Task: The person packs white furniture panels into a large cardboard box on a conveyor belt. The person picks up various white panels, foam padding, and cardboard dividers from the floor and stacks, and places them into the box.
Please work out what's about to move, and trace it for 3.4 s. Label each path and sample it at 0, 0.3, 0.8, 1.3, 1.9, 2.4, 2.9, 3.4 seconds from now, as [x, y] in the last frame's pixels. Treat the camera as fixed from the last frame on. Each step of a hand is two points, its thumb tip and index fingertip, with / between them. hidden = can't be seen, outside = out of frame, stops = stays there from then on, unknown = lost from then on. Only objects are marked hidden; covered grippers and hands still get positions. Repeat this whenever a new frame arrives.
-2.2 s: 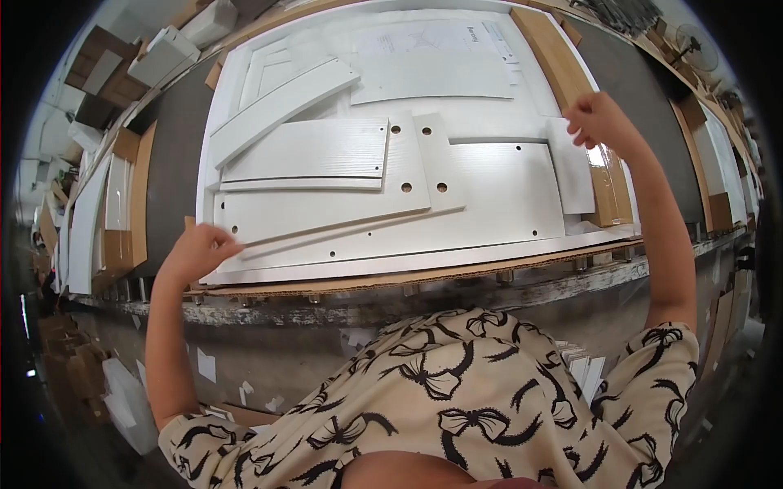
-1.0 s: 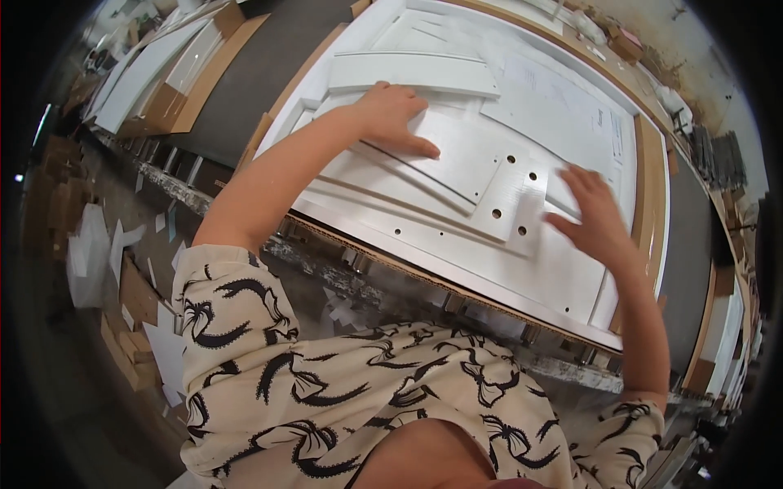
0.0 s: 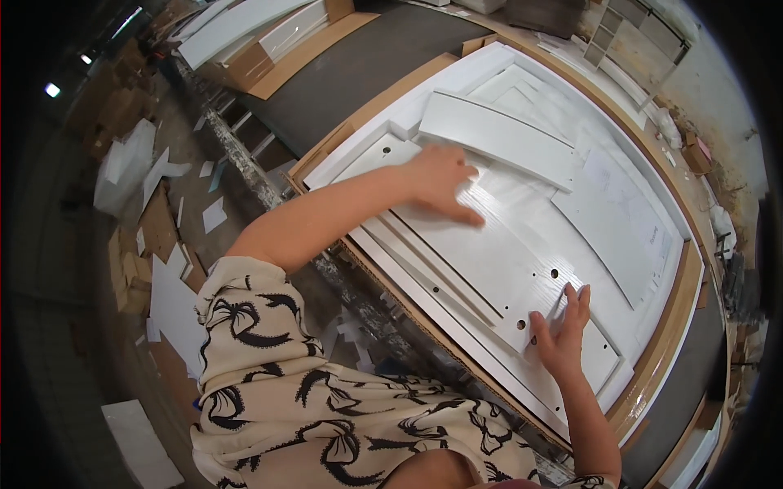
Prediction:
short white grooved panel: [455, 242] [444, 234] [425, 220] [424, 230] [424, 230] [421, 246] [527, 333] [519, 338]
short white grooved panel: [499, 137] [499, 137] [499, 137] [494, 123] [410, 193] [419, 209] [532, 300] [524, 312]
long white panel with holes: [440, 253] [438, 245] [424, 228] [417, 242] stops
long white panel with holes: [459, 281] [455, 272] [434, 254] [445, 279] hidden hidden hidden hidden
left hand: [474, 224]/[467, 174] [407, 162]/[374, 159] [384, 153]/[360, 151] [470, 145]/[489, 95] [365, 213]/[427, 152] [383, 184]/[388, 130] [493, 288]/[506, 238] [501, 284]/[518, 261]
right hand: [536, 317]/[571, 286] [554, 323]/[578, 298] [517, 301]/[535, 274] [579, 291]/[590, 269] [428, 275]/[447, 184] [467, 287]/[474, 204] [576, 401]/[595, 327] [561, 404]/[578, 337]

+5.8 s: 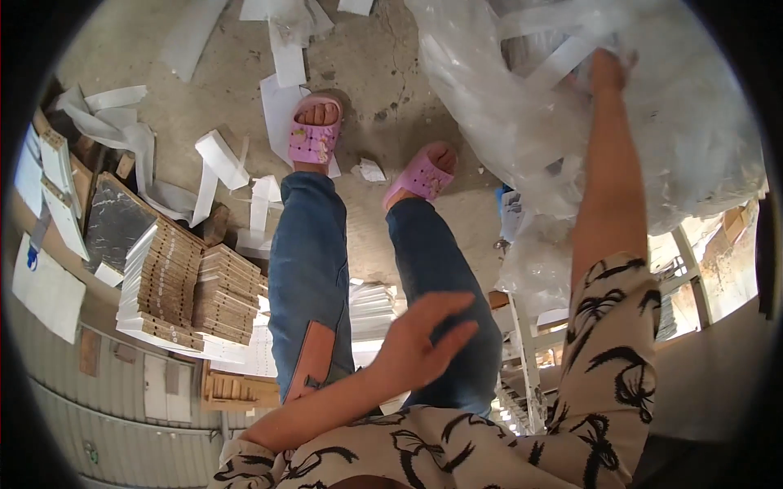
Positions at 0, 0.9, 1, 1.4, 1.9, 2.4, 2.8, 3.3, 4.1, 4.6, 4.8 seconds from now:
long white foam strip: hidden [367, 325] [373, 331] [398, 349] [404, 357] [405, 369] [387, 393] [415, 368] [437, 363] outside outside
short white foam strip: hidden hidden hidden hidden hidden [502, 337] hidden hidden hidden hidden outside
large white foam sheet: hidden hidden hidden hidden [314, 332] [314, 332] [314, 332] [314, 332] [322, 352] [328, 462] outside
left hand: [458, 323]/[455, 294] [393, 338]/[395, 327] [387, 351]/[388, 340] [412, 363]/[410, 354] [422, 370]/[418, 360] [423, 383]/[419, 371] [403, 408]/[391, 392] [354, 360]/[355, 357] [357, 353]/[357, 351] [376, 463]/[366, 456] outside
right hand: [574, 59]/[583, 56] [565, 306]/[566, 301] [576, 302]/[571, 302] [538, 272]/[542, 264] [545, 247]/[553, 246] [521, 320]/[522, 317] [415, 403]/[408, 391] [416, 375]/[420, 366] [441, 371]/[445, 363] outside outside

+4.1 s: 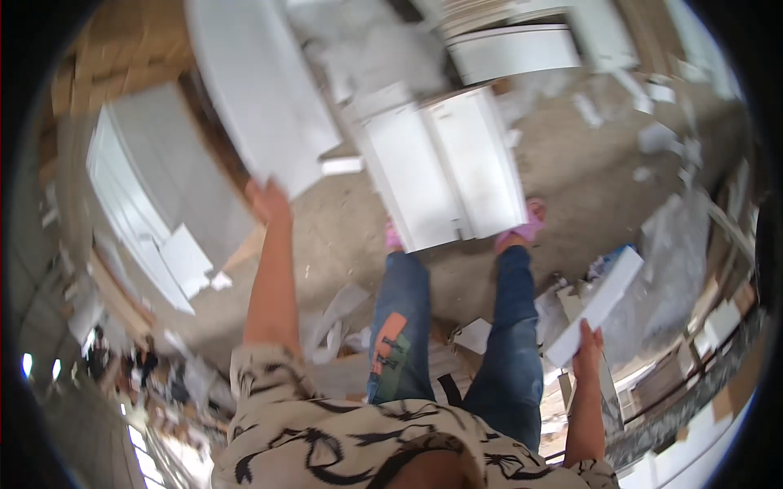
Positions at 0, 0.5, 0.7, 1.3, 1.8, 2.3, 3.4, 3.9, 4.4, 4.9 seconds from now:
left hand: [264, 176]/[260, 174] [711, 406]/[720, 372] unknown

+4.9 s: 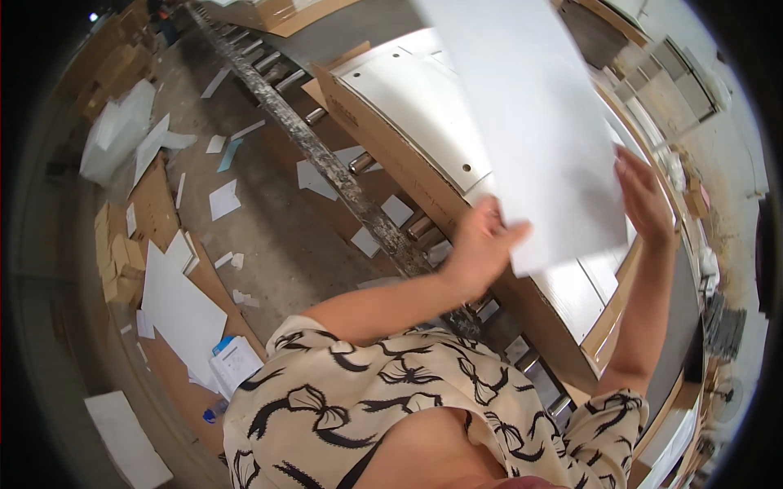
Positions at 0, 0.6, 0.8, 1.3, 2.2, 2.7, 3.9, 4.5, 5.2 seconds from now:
large white foam sheet: [538, 122] [501, 179] [500, 178] [505, 187] hidden hidden hidden hidden hidden
left hand: [527, 224]/[522, 212] [435, 133]/[417, 102] [427, 119]/[415, 97] [416, 109]/[395, 94] [539, 470]/[543, 468] [647, 469]/[650, 464] outside outside outside
right hand: [624, 160]/[604, 149] [596, 253]/[592, 222] [587, 244]/[586, 218] [570, 251]/[578, 229] outside outside outside outside [602, 481]/[604, 477]

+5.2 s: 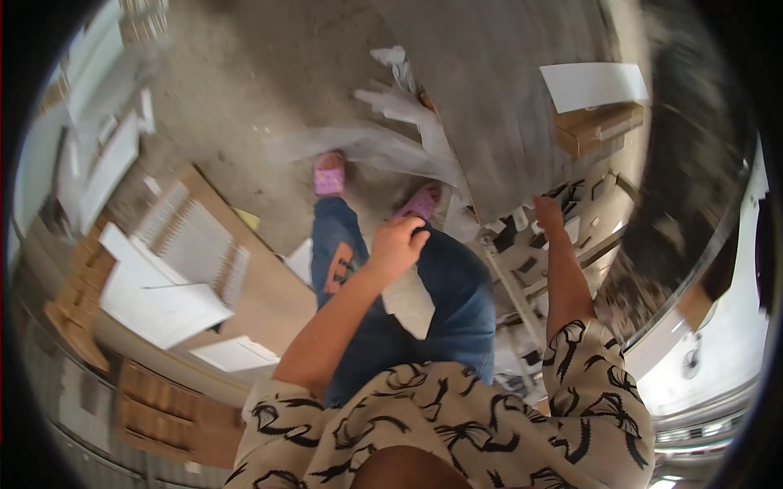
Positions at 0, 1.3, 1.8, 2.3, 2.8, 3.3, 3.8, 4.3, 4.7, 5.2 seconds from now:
long brown cardboard box: [599, 127] [470, 171] [469, 165] [471, 162] [477, 159] [466, 162] [430, 154] [213, 346] hidden hidden
long brown cardboard box: [602, 147] [602, 147] [593, 135] [592, 133] [590, 137] [575, 158] [553, 187] [455, 215] [452, 250] [636, 367]
left hand: [423, 236]/[417, 223] [419, 206]/[420, 181] [412, 204]/[412, 180] [411, 203]/[412, 178] [409, 201]/[410, 176] [409, 202]/[413, 178] [386, 196]/[381, 166] [235, 349]/[208, 309] [127, 488]/[88, 437] unknown
right hand: [526, 207]/[531, 199] [571, 151]/[575, 154] [571, 121]/[579, 127] [571, 130]/[577, 125] [579, 123]/[581, 130] [544, 172]/[546, 174] [543, 165]/[540, 169] [472, 239]/[462, 226] outside/[600, 459] [620, 458]/[633, 446]

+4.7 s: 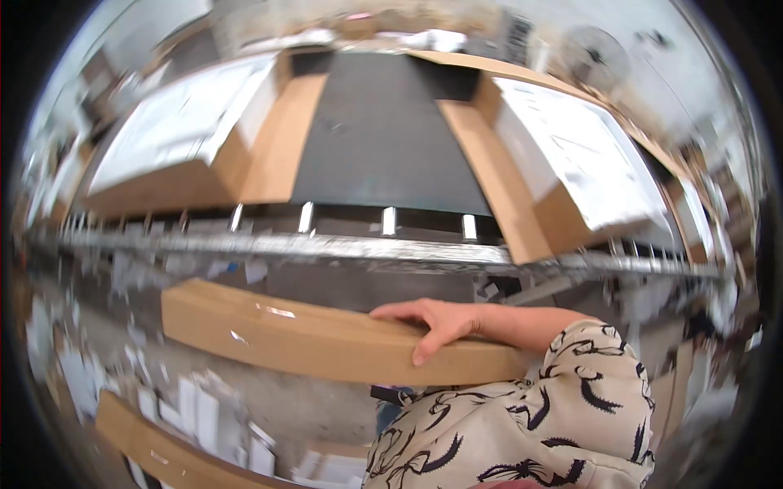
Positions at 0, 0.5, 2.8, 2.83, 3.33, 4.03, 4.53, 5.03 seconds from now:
long brown cardboard box: [171, 455] [249, 296] [281, 261] [260, 248] [210, 105] [221, 119] [210, 123] [206, 133]
long brown cardboard box: [343, 342] [648, 175] hidden hidden hidden hidden hidden hidden
thin translucent foam wrap: hidden hidden hidden hidden [80, 173] [95, 161] [121, 174] [114, 167]
left hand: [258, 475]/[248, 469] [296, 356]/[283, 338] [270, 299]/[254, 271] [251, 286]/[235, 255] [87, 269]/[92, 262] [81, 172]/[84, 170] [98, 194]/[101, 180] [79, 179]/[73, 168]
right hand: [423, 360]/[380, 317] [656, 202]/[653, 178] [301, 215]/[291, 224] [283, 199]/[274, 209] [209, 71]/[206, 82] [218, 98]/[227, 102] [201, 123]/[219, 109] [201, 137]/[206, 116]

